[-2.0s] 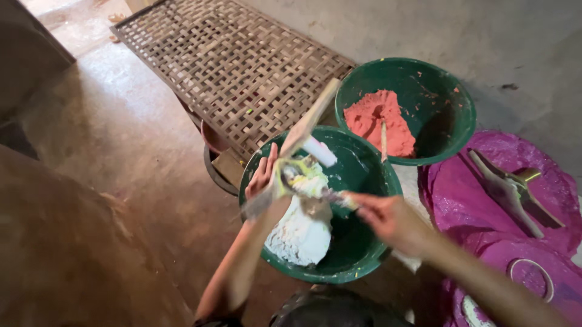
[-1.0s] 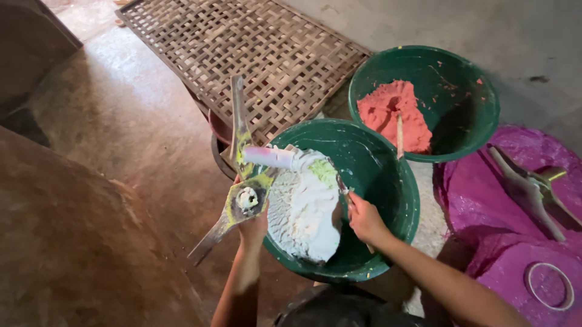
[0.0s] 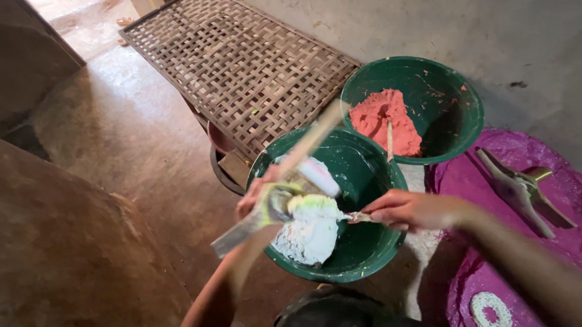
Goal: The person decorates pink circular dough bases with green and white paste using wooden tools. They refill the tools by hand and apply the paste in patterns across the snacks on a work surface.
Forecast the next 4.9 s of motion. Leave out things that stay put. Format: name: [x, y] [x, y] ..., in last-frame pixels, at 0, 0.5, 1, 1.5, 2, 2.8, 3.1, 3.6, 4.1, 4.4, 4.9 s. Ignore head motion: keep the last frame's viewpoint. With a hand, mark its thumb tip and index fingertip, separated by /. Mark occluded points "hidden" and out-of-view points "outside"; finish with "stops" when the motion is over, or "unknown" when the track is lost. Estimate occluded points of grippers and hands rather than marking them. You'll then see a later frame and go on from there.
wooden dough press with brass barrel: [277, 195] [307, 203] [308, 210] [275, 177] [259, 164] outside outside outside outside outside outside
wooden spatula with white paste: [356, 217] [335, 214] [353, 217] [316, 207] [318, 220] [295, 222] stops
thin ring mold: [537, 280] [537, 280] [537, 280] [537, 280] [537, 280] [537, 280] [537, 280] [537, 280] [554, 291] [558, 310] outside
round pink mesh mat: [514, 291] [514, 291] [514, 291] [514, 291] [514, 291] [514, 291] [514, 291] outside outside outside outside
left hand: [274, 207]/[278, 171] [317, 220]/[309, 187] [319, 211]/[320, 191] [290, 180]/[276, 154] [273, 171]/[265, 155] [438, 326]/[449, 299] outside [538, 278]/[525, 243] [537, 312]/[562, 292] [557, 326]/[561, 325] outside
right hand: [371, 217]/[356, 217] [358, 227]/[353, 219] [337, 222]/[336, 216] [328, 224]/[314, 198] [329, 234]/[319, 216] outside outside outside outside outside outside

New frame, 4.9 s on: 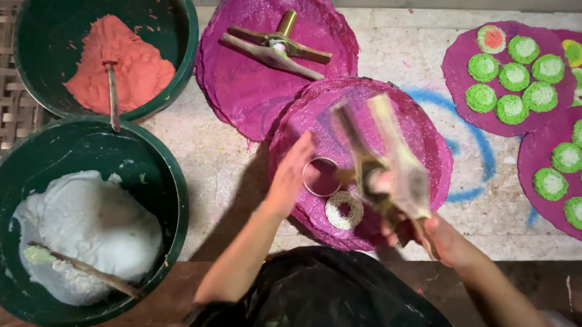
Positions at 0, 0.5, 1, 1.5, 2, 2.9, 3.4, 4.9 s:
wooden dough press with brass barrel: [387, 177] [351, 162] [338, 160] [325, 147] [389, 149] [354, 137] [304, 117] [454, 146]
thin ring mold: [322, 176] [322, 176] [322, 176] [322, 176] [322, 176] [322, 176] hidden [316, 135]
left hand: [312, 170]/[313, 134] [267, 120]/[280, 117] [264, 118]/[273, 119] [254, 102]/[267, 106] [315, 150]/[315, 121] [279, 104]/[308, 77] [220, 85]/[244, 92] [332, 151]/[300, 109]
right hand: [428, 222]/[386, 216] [393, 164]/[392, 203] [370, 166]/[385, 198] [359, 161]/[364, 181] [429, 164]/[424, 186] [402, 154]/[392, 182] [332, 121]/[352, 150] [484, 181]/[437, 187]

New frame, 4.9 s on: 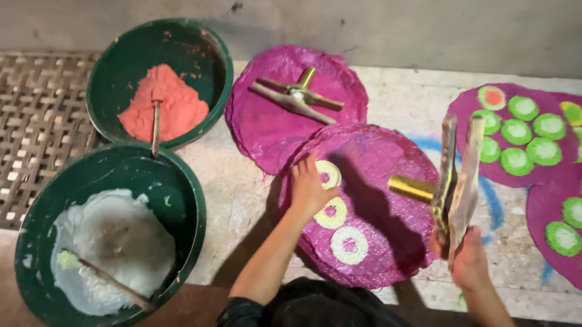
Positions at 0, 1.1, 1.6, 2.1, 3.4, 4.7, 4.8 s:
wooden dough press with brass barrel: [452, 193] outside outside outside outside outside outside
wooden spatula with white paste: [109, 279] [109, 279] [109, 279] [109, 279] [89, 275] [16, 279] [7, 287]
thin ring mold: [325, 175] [340, 156] stops
left hand: [338, 190]/[312, 150] outside outside outside outside [4, 300]/outside [14, 299]/outside
right hand: [481, 227]/[438, 231] outside [141, 274]/[112, 265] [50, 295]/[49, 281] [57, 296]/[36, 300] outside outside

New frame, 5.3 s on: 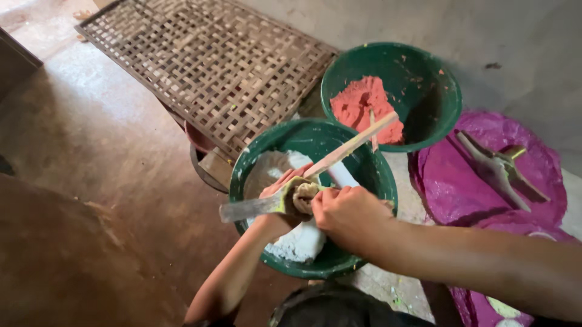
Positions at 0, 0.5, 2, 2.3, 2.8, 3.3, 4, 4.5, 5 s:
wooden dough press with brass barrel: [302, 193] [276, 177] outside outside outside outside outside outside outside
wooden spatula with white paste: [318, 198] [308, 189] [311, 222] stops
thin ring mold: [543, 238] [543, 238] [543, 238] [543, 238] [543, 238] [543, 238] [550, 288] outside outside
round pink mesh mat: [514, 272] [514, 272] [514, 272] [514, 272] [514, 272] [521, 293] outside stops
left hand: [312, 208]/[308, 170] [281, 176]/[268, 150] outside outside outside [473, 224]/[474, 218] [537, 308]/[548, 302] outside outside
right hand: [334, 211]/[332, 200] [327, 212]/[311, 185] outside outside outside outside outside outside outside

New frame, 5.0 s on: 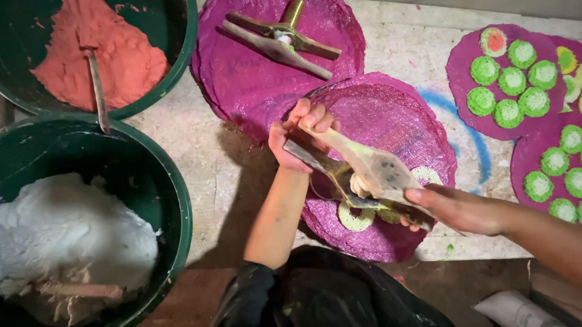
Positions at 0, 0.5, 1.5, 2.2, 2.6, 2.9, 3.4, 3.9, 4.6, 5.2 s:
wooden dough press with brass barrel: [366, 174] [344, 175] [388, 166] [448, 165] [358, 141] [331, 133] [341, 116] [357, 124] [504, 180] [429, 250]
thin ring mold: [326, 183] [326, 183] [326, 183] [331, 143] [330, 142] [330, 142] [329, 141] [329, 141] [351, 145] [359, 164]
left hand: [282, 127]/[298, 120] [258, 125]/[276, 123] [314, 139]/[328, 118] [334, 166]/[332, 104] [271, 81]/[307, 88] [249, 83]/[274, 92] [269, 69]/[286, 81] [283, 84]/[309, 86] [362, 173]/[343, 122] [417, 287]/[428, 235]
right hand: [413, 188]/[406, 218] [379, 183]/[386, 219] [433, 186]/[419, 202] [493, 201]/[433, 197] [396, 148]/[392, 184] [367, 139]/[375, 168] [373, 126]/[377, 136] [397, 129]/[403, 153] [538, 227]/[472, 214] [462, 295]/[457, 256]

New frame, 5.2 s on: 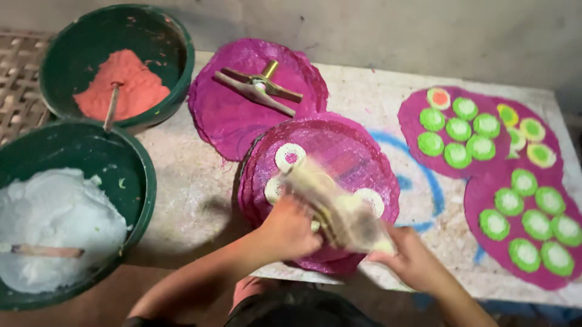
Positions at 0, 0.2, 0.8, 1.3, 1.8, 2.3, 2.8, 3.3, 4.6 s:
wooden dough press with brass barrel: [344, 216] [306, 296] outside outside outside outside outside outside outside
wooden spatula with white paste: [44, 251] [44, 251] [44, 251] [44, 251] [0, 211] outside outside outside outside
left hand: [329, 240]/[334, 194] outside/[327, 299] outside/[71, 318] outside outside outside outside outside outside
right hand: [375, 258]/[376, 232] [353, 317]/[346, 260] [133, 324]/[149, 298] outside outside outside outside outside outside

